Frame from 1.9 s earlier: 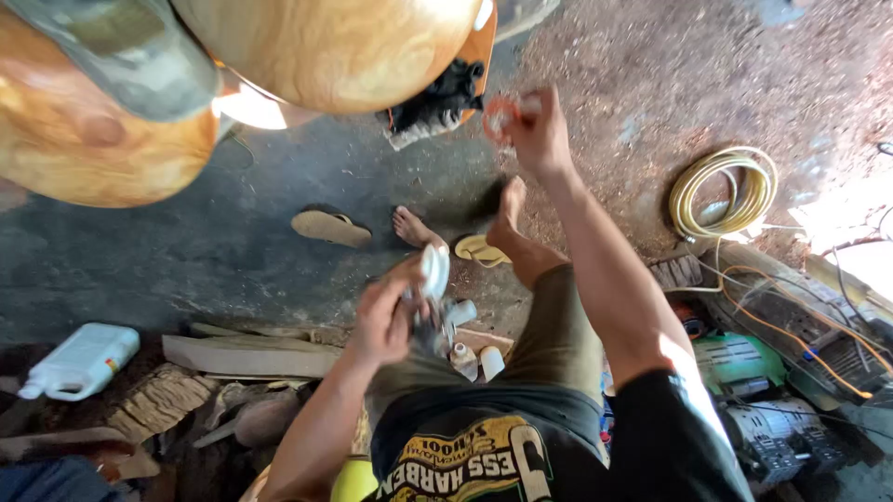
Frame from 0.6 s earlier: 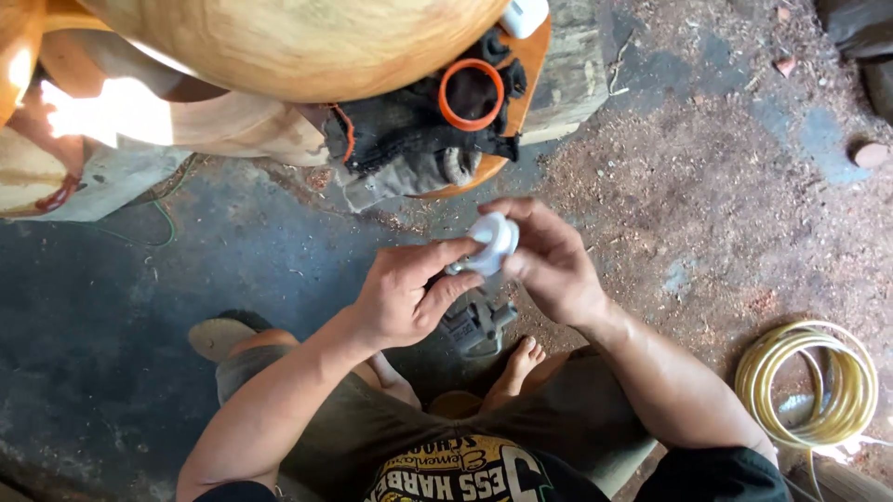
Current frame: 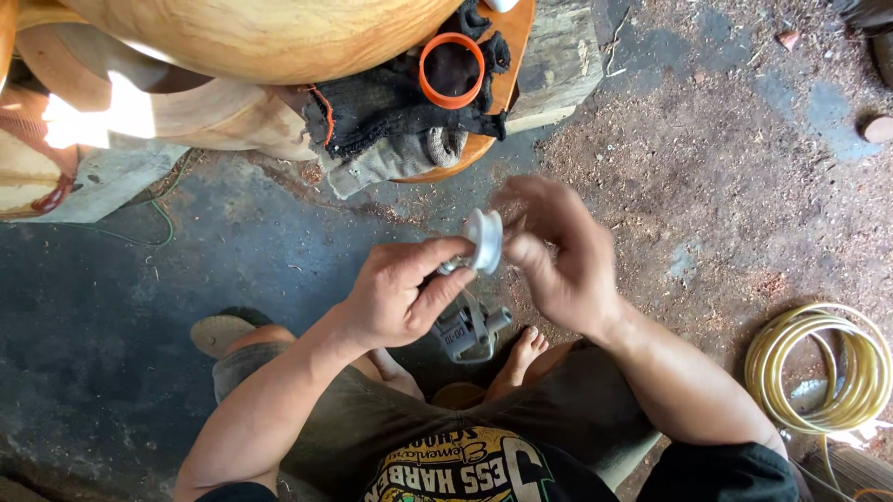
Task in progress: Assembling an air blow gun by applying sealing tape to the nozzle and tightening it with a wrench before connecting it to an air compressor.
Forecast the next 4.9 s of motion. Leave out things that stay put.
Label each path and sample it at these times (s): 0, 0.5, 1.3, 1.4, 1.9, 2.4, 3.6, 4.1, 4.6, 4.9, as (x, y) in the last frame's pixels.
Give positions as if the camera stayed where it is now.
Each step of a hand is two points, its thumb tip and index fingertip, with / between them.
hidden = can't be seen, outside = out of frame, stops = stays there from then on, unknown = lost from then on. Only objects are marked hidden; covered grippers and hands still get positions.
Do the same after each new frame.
white sealing tape spool: (484, 241) (473, 227) (572, 177) (554, 190) (525, 231) (496, 257) (504, 299) (501, 278) stops
grey metal air blow gun body: (467, 329) (479, 313) (456, 251) (448, 260) (454, 276) hidden hidden hidden hidden hidden
thin metal blow gun nozzle: (449, 265) (457, 252) hidden hidden hidden (465, 266) (479, 286) (467, 256) (458, 248) (466, 254)
left hand: (472, 277)/(476, 253) (475, 260)/(476, 240) (444, 240)/(443, 240) (441, 248)/(444, 244) (473, 237)/(472, 218) (499, 268)/(494, 233) (483, 301)/(478, 291) (464, 270)/(463, 258) (466, 262)/(458, 244) (446, 260)/(459, 246)
right hand: (512, 237)/(497, 202) (492, 236)/(498, 231) (614, 145)/(604, 155) (592, 160)/(586, 170) (539, 211)/(537, 212) (508, 252)/(516, 248) (483, 270)/(472, 275) (495, 280)/(471, 254) (478, 266)/(470, 254) (480, 268)/(473, 259)

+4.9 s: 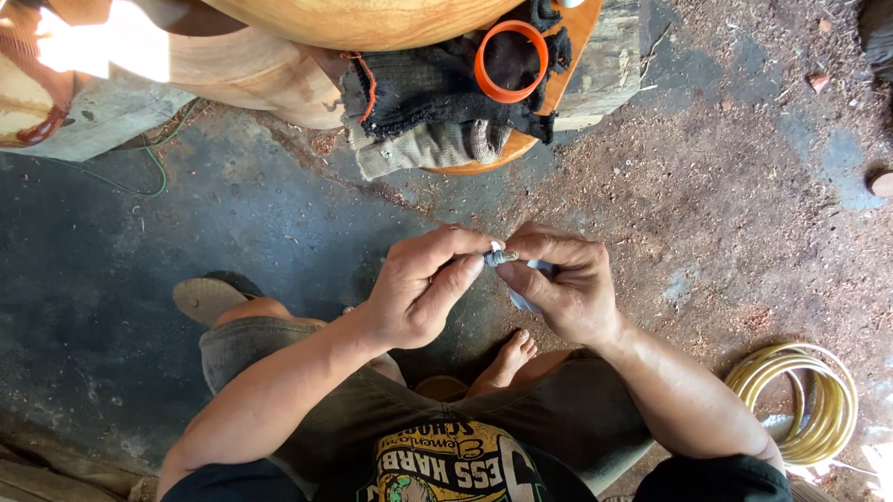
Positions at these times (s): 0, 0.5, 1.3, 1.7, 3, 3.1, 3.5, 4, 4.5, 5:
thin metal blow gun nozzle: (495, 258) (500, 254) (510, 256) (499, 267) (496, 270) (491, 265) (489, 265) (492, 264) (489, 273) (480, 271)
left hand: (475, 261)/(489, 248) (487, 258)/(499, 239) (483, 265)/(503, 252) (487, 271)/(490, 265) (492, 277)/(500, 253) (486, 273)/(493, 249) (484, 273)/(490, 247) (490, 269)/(497, 244) (485, 282)/(495, 246) (476, 275)/(480, 245)
right hand: (503, 273)/(498, 263) (511, 271)/(506, 263) (501, 275)/(501, 266) (505, 278)/(503, 273) (503, 279)/(495, 272) (499, 280)/(494, 274) (498, 282)/(492, 270) (500, 280)/(493, 268) (498, 288)/(495, 280) (480, 294)/(478, 280)

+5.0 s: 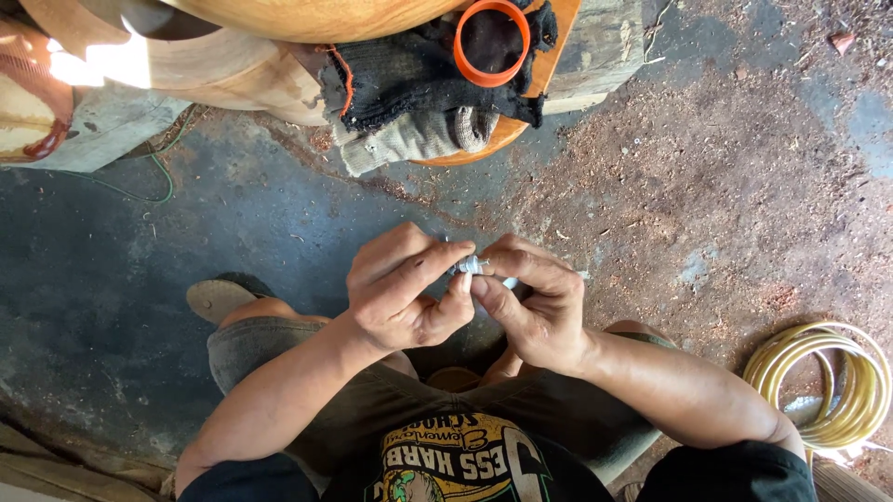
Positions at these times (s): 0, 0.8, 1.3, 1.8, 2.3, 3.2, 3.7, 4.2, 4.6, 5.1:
white sealing tape spool: (513, 287) (512, 292) (519, 288) (522, 286) (525, 291) (523, 287) (534, 288) (521, 293) stops
thin metal blow gun nozzle: (469, 265) (479, 250) (492, 266) (478, 266) (474, 274) (481, 269) (487, 278) (469, 270) (473, 268) (483, 276)
left hand: (465, 269)/(466, 238) (458, 255)/(471, 242) (474, 274)/(483, 264) (470, 274)/(467, 258) (458, 281)/(461, 272) (458, 274)/(464, 252) (477, 300)/(486, 281) (453, 277)/(460, 278) (462, 277)/(459, 261) (465, 281)/(467, 256)
right hand: (473, 288)/(471, 274) (488, 285)/(483, 251) (488, 286)/(489, 264) (490, 280)/(491, 261) (495, 297)/(492, 281) (485, 295)/(491, 274) (486, 294)/(496, 266) (483, 299)/(491, 280) (490, 296)/(492, 284) (482, 300)/(491, 278)

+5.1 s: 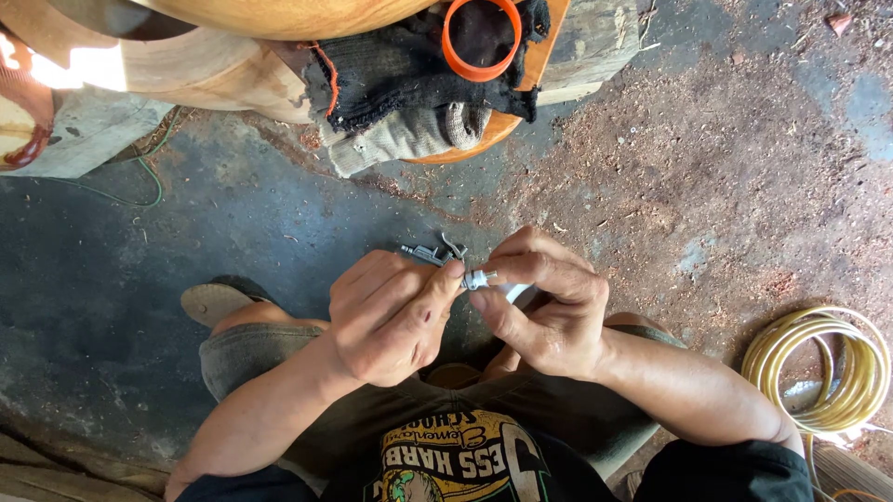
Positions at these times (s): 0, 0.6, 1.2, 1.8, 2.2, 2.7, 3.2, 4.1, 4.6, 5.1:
thin metal blow gun nozzle: (474, 279) (477, 286) (461, 265) (465, 268) (469, 268) (468, 265) (480, 278) (463, 266) (473, 268) (473, 273)
left hand: (457, 283)/(457, 259) (466, 299)/(455, 305) (451, 275)/(449, 262) (456, 274)/(457, 249) (441, 276)/(457, 244) (433, 271)/(448, 249) (458, 276)/(463, 258) (449, 274)/(450, 261) (460, 278)/(458, 252) (456, 280)/(459, 252)
right hand: (476, 301)/(484, 279) (476, 303)/(483, 275) (480, 296)/(480, 275) (479, 298)/(478, 274) (479, 301)/(480, 276) (464, 298)/(470, 265) (475, 296)/(481, 266) (482, 294)/(484, 279) (481, 296)/(485, 278) (483, 302)/(485, 285)

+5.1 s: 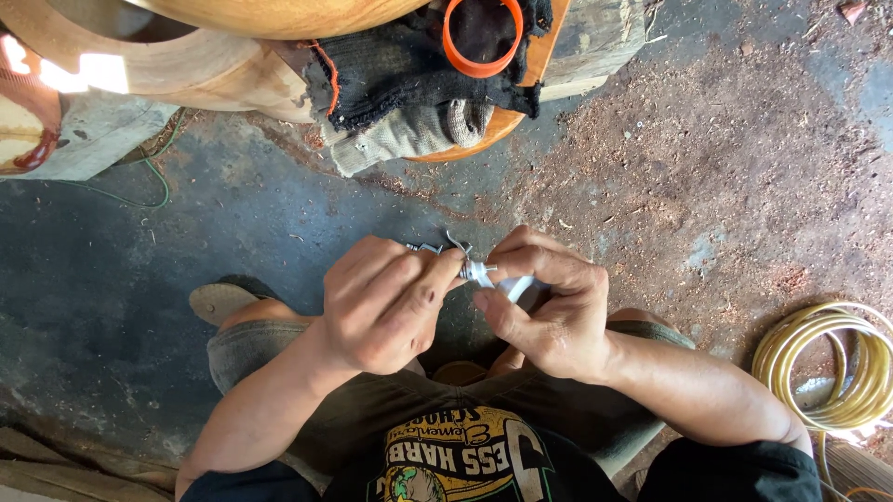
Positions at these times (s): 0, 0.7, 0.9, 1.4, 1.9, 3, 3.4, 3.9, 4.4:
white sealing tape spool: (520, 290) (518, 295) (522, 293) (510, 289) (511, 284) (489, 327) (489, 274) (518, 286) (596, 317)
grey metal air blow gun body: (440, 248) (440, 248) (440, 248) (440, 248) (440, 248) (440, 248) (468, 262) (505, 281) (545, 301)
thin metal blow gun nozzle: (473, 271) (475, 276) (480, 280) (467, 281) (461, 270) (438, 230) (429, 220) (417, 235) (427, 297)
left hand: (456, 277)/(458, 250) (449, 279)/(452, 274) (464, 287)/(465, 273) (463, 297)/(477, 250) (463, 279)/(466, 258) (435, 236)/(438, 216) (427, 211)/(433, 215) (420, 233)/(422, 223) (431, 311)/(433, 287)
right hand: (484, 299)/(486, 282) (467, 302)/(476, 272) (473, 299)/(481, 268) (468, 292)/(474, 266) (470, 285)/(473, 272) (464, 348)/(477, 343) (468, 251)/(476, 254) (457, 219)/(466, 218) (570, 295)/(561, 269)

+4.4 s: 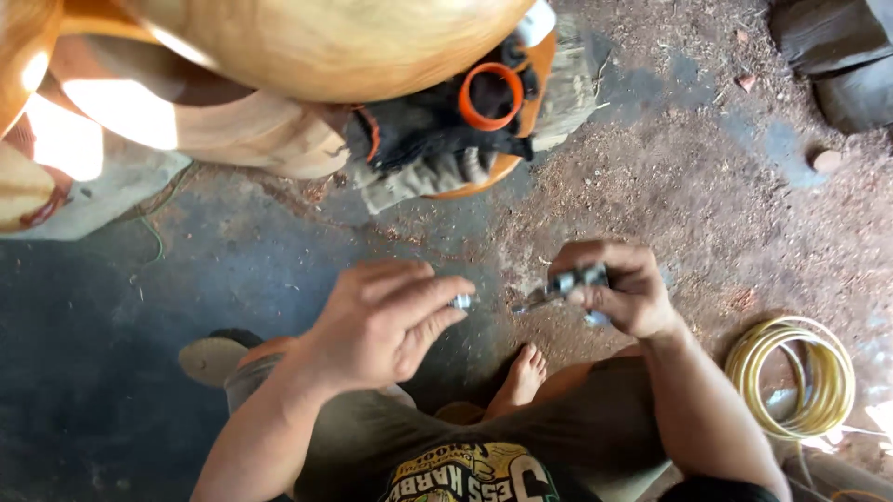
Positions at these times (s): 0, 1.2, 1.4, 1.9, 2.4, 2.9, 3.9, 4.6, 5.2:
white sealing tape spool: (597, 317) hidden hidden (579, 314) (580, 315) (580, 319) (582, 326) (579, 315) (572, 317)
grey metal air blow gun body: (569, 284) (541, 307) (537, 304) (538, 300) (540, 297) (542, 300) (538, 309) (537, 302) (531, 303)
thin metal blow gun nozzle: (460, 301) (497, 314) (494, 308) (496, 308) (492, 305) (495, 305) (496, 313) (484, 310) (485, 311)
left hand: (464, 314)/(466, 292) (499, 320)/(486, 323) (495, 318)/(494, 307) (493, 321)/(502, 291) (493, 320)/(485, 298) (492, 317)/(493, 296) (497, 325)/(489, 311) (499, 332)/(479, 297) (494, 327)/(479, 297)
right hand: (572, 301)/(562, 279) (543, 321)/(527, 298) (538, 325)/(526, 295) (536, 329)/(524, 290) (534, 322)/(524, 287) (546, 311)/(530, 291) (537, 330)/(527, 301) (535, 329)/(521, 293) (527, 333)/(511, 294)

